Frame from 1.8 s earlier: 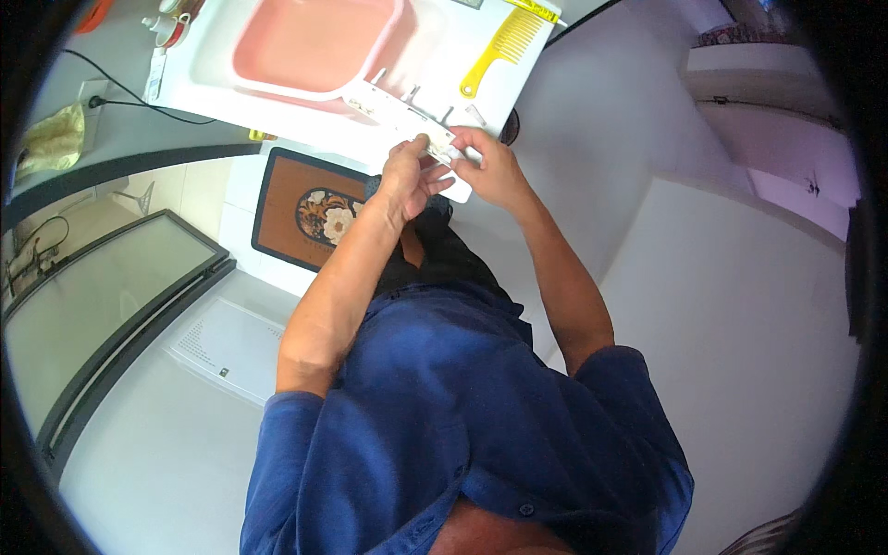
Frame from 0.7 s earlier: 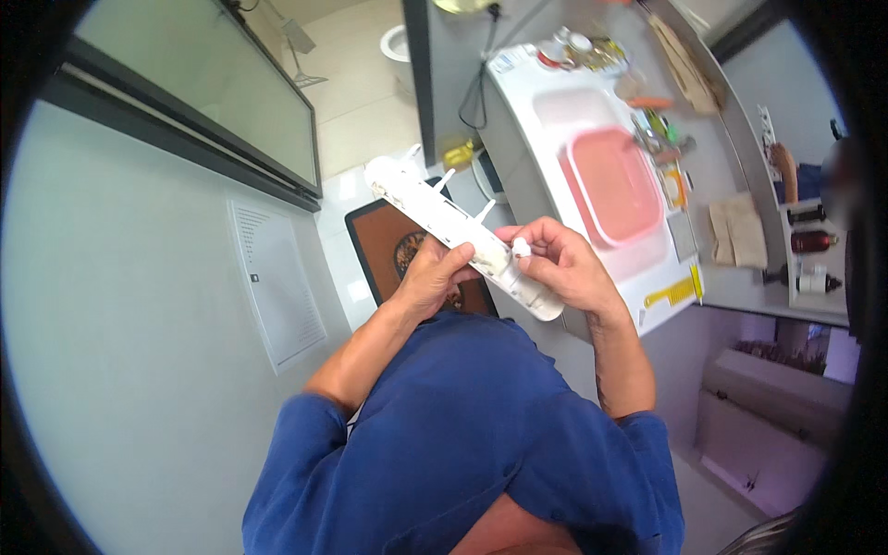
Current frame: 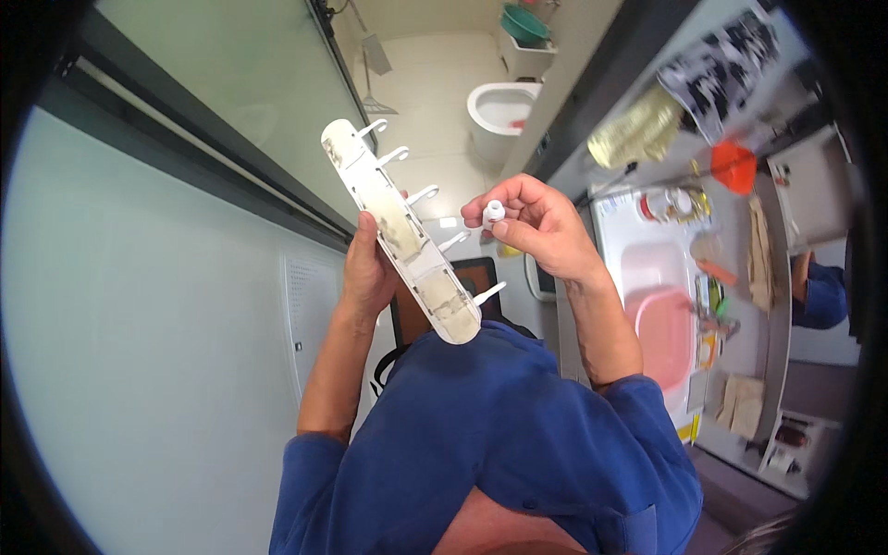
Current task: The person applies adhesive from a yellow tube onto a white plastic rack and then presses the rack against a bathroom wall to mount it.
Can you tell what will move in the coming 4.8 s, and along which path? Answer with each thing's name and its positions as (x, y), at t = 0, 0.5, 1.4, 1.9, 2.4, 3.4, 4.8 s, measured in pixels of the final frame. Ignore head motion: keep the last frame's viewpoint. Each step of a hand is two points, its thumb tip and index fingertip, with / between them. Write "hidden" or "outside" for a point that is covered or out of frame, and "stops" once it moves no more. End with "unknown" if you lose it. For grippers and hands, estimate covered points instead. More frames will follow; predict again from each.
white plastic rack with hooks: (400, 233) (393, 88) (460, 6) outside outside outside hidden
small adhesive tube: (495, 212) (469, 45) outside outside outside outside outside
left hand: (356, 211)/(401, 198) (345, 66)/(400, 64) outside outside outside outside unknown
right hand: (494, 225)/(487, 208) (469, 54)/(464, 39) outside outside outside outside outside

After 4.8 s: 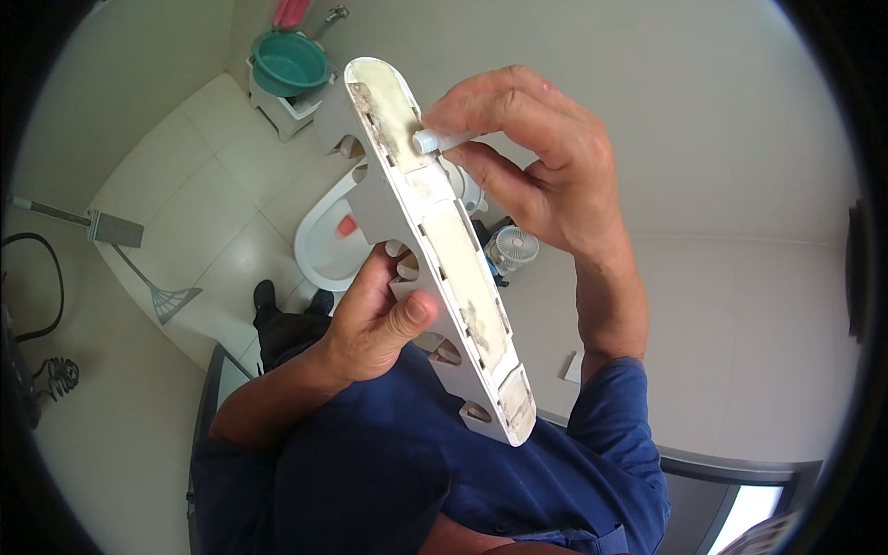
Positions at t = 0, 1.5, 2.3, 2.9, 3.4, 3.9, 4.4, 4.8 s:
white plastic rack with hooks: hidden (437, 256) (432, 256) (434, 255) (432, 258) (416, 255) (426, 243) (432, 243)
small adhesive tube: (441, 139) (436, 122) (407, 84) (400, 60) (432, 97) (490, 268) (491, 307) (495, 304)
right hand: (460, 148)/(449, 127) (456, 131)/(444, 107) (428, 94)/(410, 68) (422, 71)/(402, 46) (435, 115)/(424, 84) (499, 274)/(490, 252) (499, 308)/(496, 294) (503, 301)/(503, 294)

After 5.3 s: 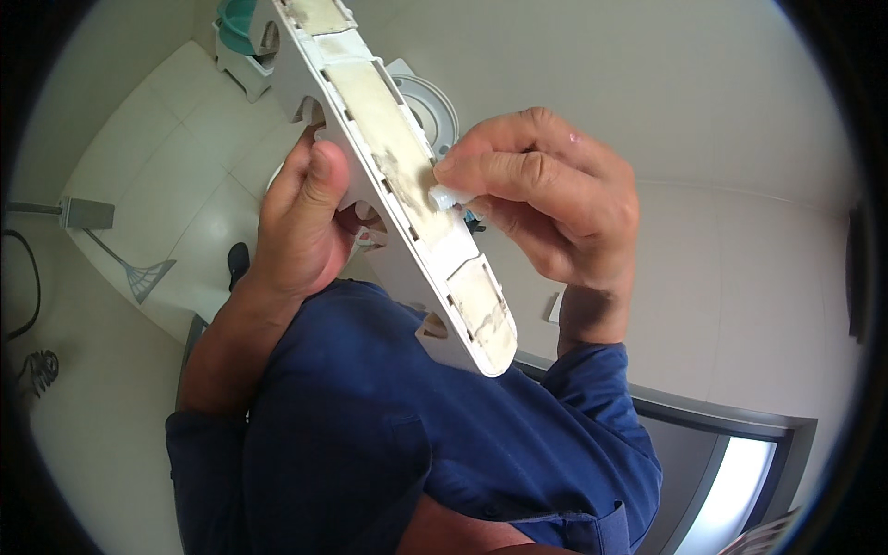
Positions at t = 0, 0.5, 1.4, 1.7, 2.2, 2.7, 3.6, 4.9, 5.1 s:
white plastic rack with hooks: (390, 161) (386, 165) (396, 173) (399, 180) (411, 170) (401, 179) (392, 157) (354, 127) (351, 124)
small adhesive tube: (448, 196) (434, 149) (398, 79) (400, 85) (426, 82) (435, 140) (444, 207) (452, 245) (454, 253)
left hand: (297, 140)/(362, 116) (308, 146)/(366, 113) (326, 160)/(368, 115) (329, 164)/(372, 127) (344, 148)/(396, 119) (334, 170)/(387, 126) (319, 135)/(390, 108) (274, 96)/(345, 76) (273, 100)/(341, 75)
right hand: (468, 195)/(453, 174) (450, 151)/(434, 124) (422, 81)/(399, 58) (424, 82)/(400, 62) (447, 88)/(431, 60) (456, 140)/(442, 114) (472, 206)/(457, 177) (470, 248)/(470, 235) (473, 255)/(472, 243)

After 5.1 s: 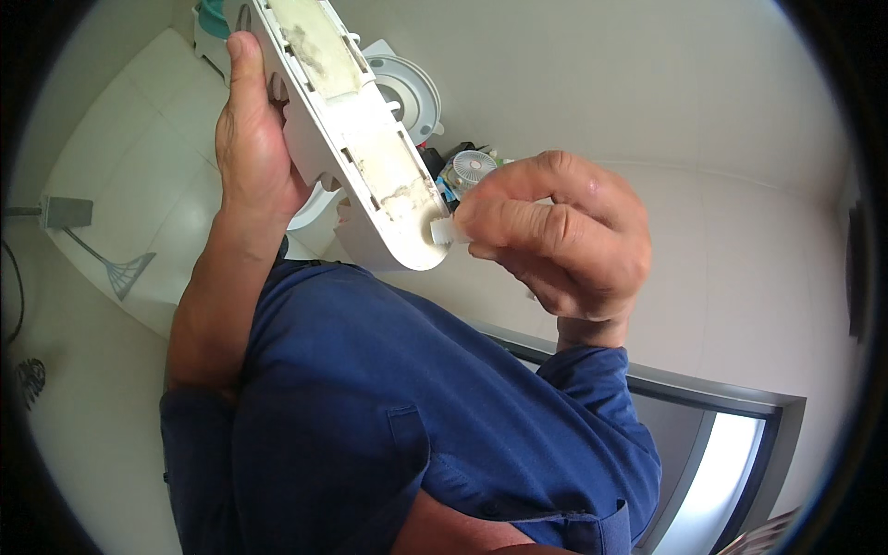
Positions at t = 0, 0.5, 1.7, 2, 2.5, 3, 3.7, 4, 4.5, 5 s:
white plastic rack with hooks: (319, 79) (333, 75) (340, 79) (341, 78) (343, 77) (338, 73) (432, 147) (464, 201) (485, 202) (485, 196)
small adhesive tube: (450, 230) (469, 230) (433, 179) (427, 144) (443, 166) (461, 184) (515, 263) (542, 290) (563, 259) (555, 221)
left hand: (228, 47)/(312, 24) (233, 47)/(314, 31) outside/(353, 22) outside/(353, 24) (260, 3)/(355, 27) (258, 21)/(356, 34) (412, 80)/(459, 102) (445, 127)/(499, 146) (483, 145)/(503, 157) (478, 158)/(493, 162)
right hand: (473, 234)/(474, 215) (471, 255)/(477, 201) (446, 210)/(458, 147) (436, 162)/(450, 110) (452, 181)/(464, 140) (458, 210)/(470, 168) (516, 275)/(523, 249) (540, 295)/(551, 275) (555, 269)/(576, 252) (553, 237)/(567, 224)

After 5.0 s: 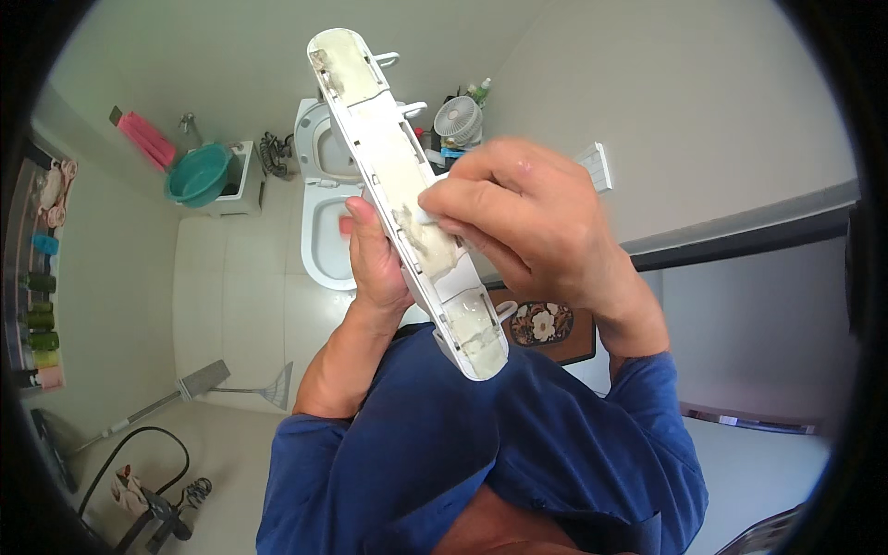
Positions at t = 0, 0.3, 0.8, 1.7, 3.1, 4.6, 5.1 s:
white plastic rack with hooks: (405, 203) (442, 209) (473, 254) (365, 303) outside hidden hidden
small adhesive tube: (433, 203) (436, 157) (536, 248) (586, 222) hidden hidden hidden
left hand: (341, 199)/(405, 154) (384, 208)/(440, 162) (420, 255)/(463, 203) (345, 264)/(366, 219) outside/(238, 552) unknown
right hand: (459, 213)/(447, 195) (465, 155)/(454, 140) (538, 260)/(544, 237) (585, 223)/(583, 213) (501, 333)/(501, 326) unknown

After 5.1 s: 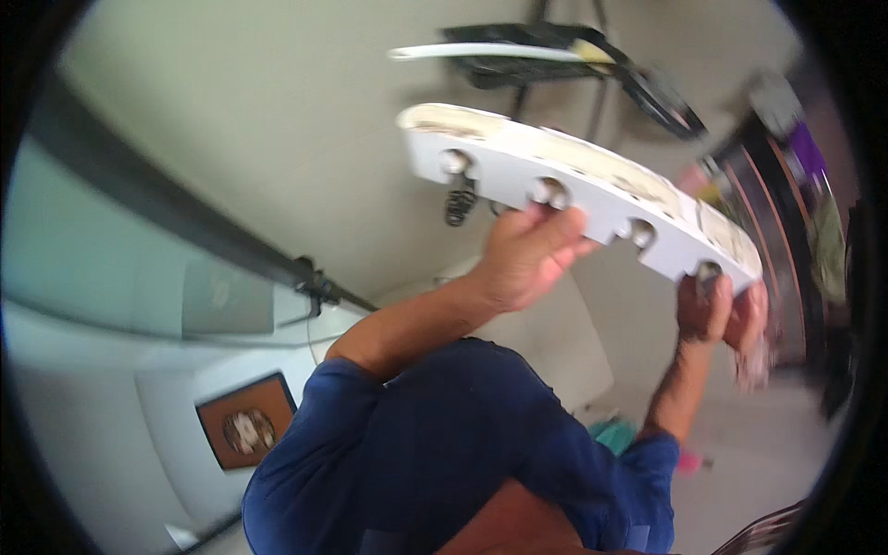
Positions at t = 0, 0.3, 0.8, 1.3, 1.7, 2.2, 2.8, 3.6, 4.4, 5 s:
white plastic rack with hooks: (597, 186) (626, 223) (601, 224) (401, 177) hidden (299, 498) (151, 325) (137, 187) (148, 206) (281, 283)
frosted glass door with dark frame: (125, 257) (125, 257) (152, 408) (120, 362) hidden (145, 507) (87, 411) (82, 264) stops
left hand: (566, 214)/(584, 172) (618, 319)/(626, 260) (298, 335)/(273, 324) (280, 380)/(268, 370) unknown
right hand: (701, 244)/(718, 283) (748, 263)/(772, 285) (729, 295)/(765, 302) (583, 214)/(592, 168) unknown

